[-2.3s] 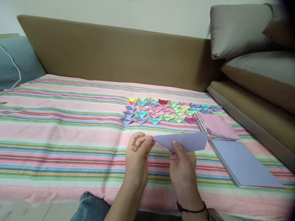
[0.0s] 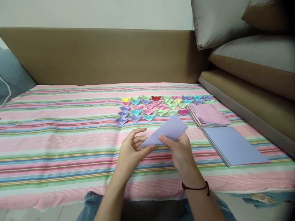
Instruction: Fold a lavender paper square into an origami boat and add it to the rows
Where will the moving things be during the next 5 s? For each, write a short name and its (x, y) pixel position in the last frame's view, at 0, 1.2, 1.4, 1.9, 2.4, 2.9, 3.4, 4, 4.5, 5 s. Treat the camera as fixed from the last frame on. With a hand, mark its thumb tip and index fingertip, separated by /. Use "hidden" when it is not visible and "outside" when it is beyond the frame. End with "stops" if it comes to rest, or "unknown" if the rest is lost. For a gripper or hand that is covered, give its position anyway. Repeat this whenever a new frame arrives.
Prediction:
folded lavender paper: (167, 132) (166, 133) (166, 132) (168, 132) (172, 131) (174, 134) (174, 133) (171, 131) (169, 128) (166, 128)
left hand: (156, 145)/(147, 130) (148, 137)/(141, 135) (147, 136)/(140, 135) (147, 136)/(138, 134) (141, 133)/(135, 126) (148, 138)/(150, 139) (147, 138)/(147, 139) (152, 142)/(151, 142) (156, 142)/(155, 143) (157, 153)/(154, 141)
right hand: (160, 134)/(167, 127) (161, 134)/(168, 123) (161, 134)/(167, 124) (161, 133)/(167, 126) (167, 132)/(172, 123) (166, 133)/(177, 119) (167, 134)/(177, 119) (161, 136)/(169, 126) (160, 133)/(168, 128) (161, 133)/(174, 121)

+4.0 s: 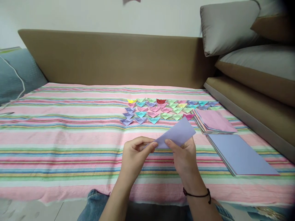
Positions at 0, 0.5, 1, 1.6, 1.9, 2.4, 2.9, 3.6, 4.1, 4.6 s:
folded lavender paper: (177, 134) (176, 131) (172, 131) (172, 131) (170, 131) (160, 122) (159, 121) (164, 125) (167, 126) (165, 124)
left hand: (158, 144)/(157, 144) (162, 144)/(160, 145) (162, 156)/(160, 143) (165, 150)/(162, 157) (162, 150)/(161, 146) (158, 142)/(155, 133) (159, 145)/(156, 132) (163, 150)/(161, 135) (165, 151)/(163, 136) (161, 149)/(158, 135)
right hand: (167, 138)/(175, 129) (167, 135)/(174, 131) (167, 136)/(179, 125) (167, 135)/(179, 123) (165, 138)/(177, 124) (160, 138)/(168, 125) (160, 138)/(171, 125) (174, 132)/(182, 124) (180, 129)/(187, 124) (172, 131)/(172, 138)

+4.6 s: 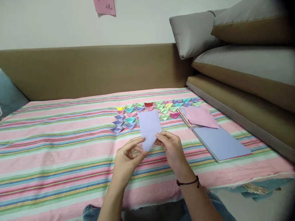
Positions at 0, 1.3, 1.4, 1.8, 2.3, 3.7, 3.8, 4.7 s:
folded lavender paper: (149, 128) (140, 136) (141, 136) (142, 137) (143, 140) (144, 160) (143, 160) (139, 167)
left hand: (148, 152)/(145, 139) (149, 148)/(149, 143) (149, 148)/(149, 144) (152, 150)/(152, 148) (153, 152)/(154, 148) (139, 149)/(143, 153) (136, 148)/(140, 151) (141, 150)/(142, 147)
right hand: (156, 133)/(157, 140) (151, 137)/(149, 140) (149, 139)/(149, 143) (153, 136)/(153, 143) (155, 137)/(156, 145) (145, 150)/(143, 160) (146, 150)/(145, 160) (156, 145)/(156, 151)

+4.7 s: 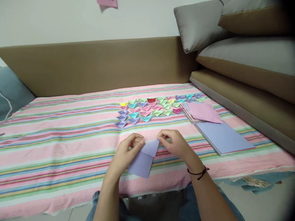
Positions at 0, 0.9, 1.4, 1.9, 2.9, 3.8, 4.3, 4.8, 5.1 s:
folded lavender paper: (144, 158) (153, 152) (158, 152) (156, 154) (159, 163) (156, 159) (157, 163) (155, 160) (155, 158)
left hand: (145, 142)/(145, 140) (151, 139)/(150, 142) (155, 140)/(153, 142) (153, 139)/(152, 143) (156, 145)/(154, 150) (153, 139)/(152, 143) stops
right hand: (159, 138)/(160, 144) (150, 136)/(153, 142) (151, 136)/(153, 141) (151, 138)/(153, 142) (163, 128)/(164, 129) (152, 138)/(155, 142) (152, 136)/(152, 137) (152, 135)/(151, 138) (153, 134)/(152, 137)

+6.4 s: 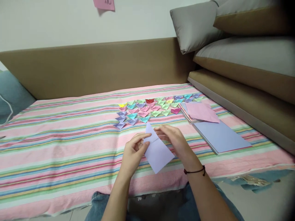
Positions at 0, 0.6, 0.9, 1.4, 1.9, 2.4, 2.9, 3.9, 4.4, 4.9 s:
folded lavender paper: (157, 150) (158, 158) (159, 159) (159, 161) (158, 161) (158, 162) (159, 152) (155, 157) (153, 162) (147, 174)
left hand: (151, 142)/(152, 135) (150, 145)/(151, 137) (147, 141)/(148, 136) (144, 140)/(142, 140) (144, 140)/(141, 143) (142, 137)/(142, 142) (151, 144)/(151, 142) (146, 138)/(137, 129) (149, 142)/(139, 131) (151, 149)/(141, 136)
right hand: (159, 126)/(155, 129) (152, 145)/(154, 149) (152, 148)/(156, 151) (152, 151)/(155, 154) (153, 152)/(155, 155) (152, 151)/(156, 155) (153, 139)/(157, 143) (151, 143)/(155, 147) (149, 141)/(153, 145) (149, 149)/(151, 151)

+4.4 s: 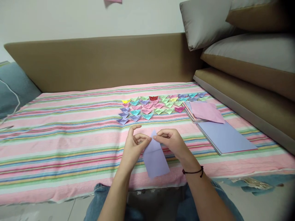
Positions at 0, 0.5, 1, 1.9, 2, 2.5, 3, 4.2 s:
folded lavender paper: (155, 158) (149, 169) (145, 172) (146, 159) (151, 152) (158, 146) (153, 142) (146, 129)
left hand: (153, 138)/(142, 127) (154, 145)/(144, 132) (153, 149)/(143, 135) (152, 140)/(139, 131) (151, 140)/(138, 131) (150, 139)/(136, 132) (149, 137)/(139, 130) (145, 133)/(144, 129)
right hand: (152, 137)/(156, 142) (152, 145)/(153, 148) (158, 139)/(159, 141) (153, 137)/(155, 141) (158, 132)/(160, 136) (166, 124)/(169, 130) (153, 137)/(155, 134) (163, 126)/(161, 119)

